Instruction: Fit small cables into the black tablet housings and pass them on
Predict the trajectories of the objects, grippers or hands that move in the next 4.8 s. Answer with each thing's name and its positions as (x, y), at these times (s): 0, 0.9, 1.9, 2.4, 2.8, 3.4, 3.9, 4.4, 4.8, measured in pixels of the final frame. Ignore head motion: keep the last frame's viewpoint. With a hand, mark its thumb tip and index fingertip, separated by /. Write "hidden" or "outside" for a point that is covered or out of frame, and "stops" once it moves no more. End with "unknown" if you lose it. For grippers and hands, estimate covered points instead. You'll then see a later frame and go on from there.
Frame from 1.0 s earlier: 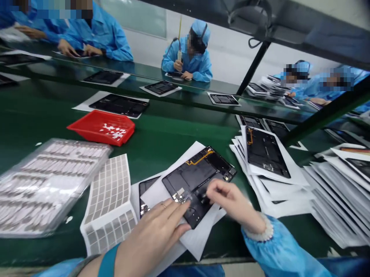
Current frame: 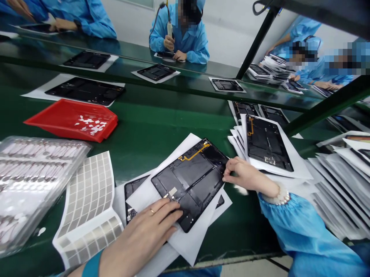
black tablet housing on white liner: (191, 183) (198, 183) (190, 169) (97, 114) stops
sheet of grey stickers: (90, 212) (90, 212) (90, 212) (80, 236) (87, 239) (92, 240) (87, 241) (93, 222) (93, 222)
small grey sticker: hidden hidden hidden hidden hidden (76, 231) (66, 232) (145, 198) (157, 210)
left hand: (175, 225)/(182, 214) (170, 205)/(170, 195) (165, 211)/(173, 199) (44, 272)/(53, 245) (66, 249)/(60, 223) (65, 237)/(71, 238) (60, 239)/(74, 228) (113, 248)/(126, 237) (152, 255)/(149, 246)
right hand: (224, 176)/(226, 179) (220, 153)/(222, 154) unknown

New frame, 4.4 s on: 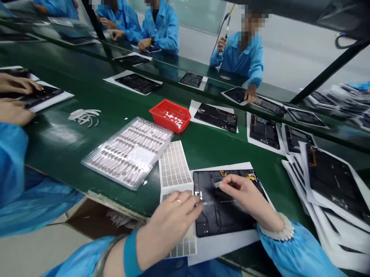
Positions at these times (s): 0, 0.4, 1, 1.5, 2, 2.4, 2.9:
black tablet housing on white liner: (228, 202) (228, 202) (239, 198) (237, 195) stops
small grey sticker: (218, 185) (222, 199) (212, 197) stops
left hand: (194, 212)/(201, 208) (211, 233)/(208, 225) (204, 201)/(207, 202) (201, 200)/(205, 200) (200, 203)/(209, 199) (203, 203)/(208, 202) (210, 208)/(209, 201)
right hand: (219, 184)/(223, 190) (224, 198)/(227, 205) (215, 195)/(216, 203) (215, 197)/(216, 206) (215, 197)/(216, 205) (237, 185)/(234, 186) (233, 187)/(231, 190)

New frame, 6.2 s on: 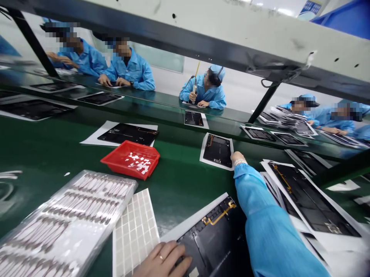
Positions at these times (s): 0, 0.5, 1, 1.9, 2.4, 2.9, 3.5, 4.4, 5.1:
black tablet housing on white liner: (217, 242) (217, 242) (217, 242) (222, 268) (205, 138) (178, 157) stops
black tablet housing on white liner: (218, 150) (254, 170) (312, 203) (306, 224) stops
sheet of grey stickers: (136, 239) (136, 239) (136, 239) (146, 275) hidden hidden (169, 275) (162, 246) (164, 239)

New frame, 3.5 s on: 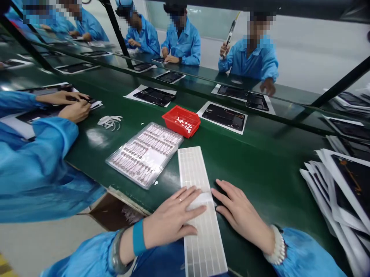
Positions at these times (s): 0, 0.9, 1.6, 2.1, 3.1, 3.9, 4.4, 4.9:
sheet of grey stickers: (199, 202) (195, 186) (198, 182) (201, 183) (205, 172) (202, 177) (202, 178) (197, 173)
left hand: (196, 235)/(206, 209) (205, 193)/(205, 185) (207, 185)/(205, 178) (206, 179)/(201, 178) (200, 172)/(201, 158) (201, 171)/(199, 174) (203, 176)/(199, 179) (200, 171)/(200, 170)
right hand: (220, 204)/(212, 190) (220, 205)/(215, 192) (213, 187)/(213, 193) (215, 185)/(215, 193) (219, 182)/(218, 191) (215, 183)/(217, 192) (215, 183)/(216, 192) (226, 168)/(223, 171)

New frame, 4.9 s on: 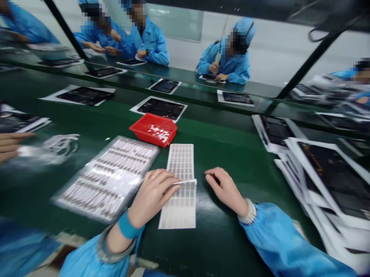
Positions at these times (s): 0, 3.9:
left hand: (179, 185)/(180, 183) (185, 185)/(183, 172)
right hand: (208, 174)/(206, 177) (261, 227)/(265, 225)

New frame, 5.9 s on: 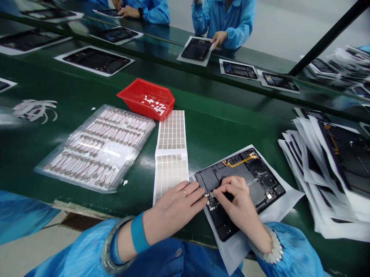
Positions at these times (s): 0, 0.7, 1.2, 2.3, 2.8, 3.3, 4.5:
left hand: (199, 202)/(206, 199) (207, 215)/(212, 195) (209, 210)/(211, 197) (212, 208)/(216, 195) (215, 213)/(213, 197) (111, 150)/(113, 149) (89, 164)/(102, 158)
right hand: (215, 190)/(215, 198) (215, 190)/(215, 197) (233, 184)/(231, 180) (232, 184)/(229, 184) (232, 187)/(230, 184) unknown

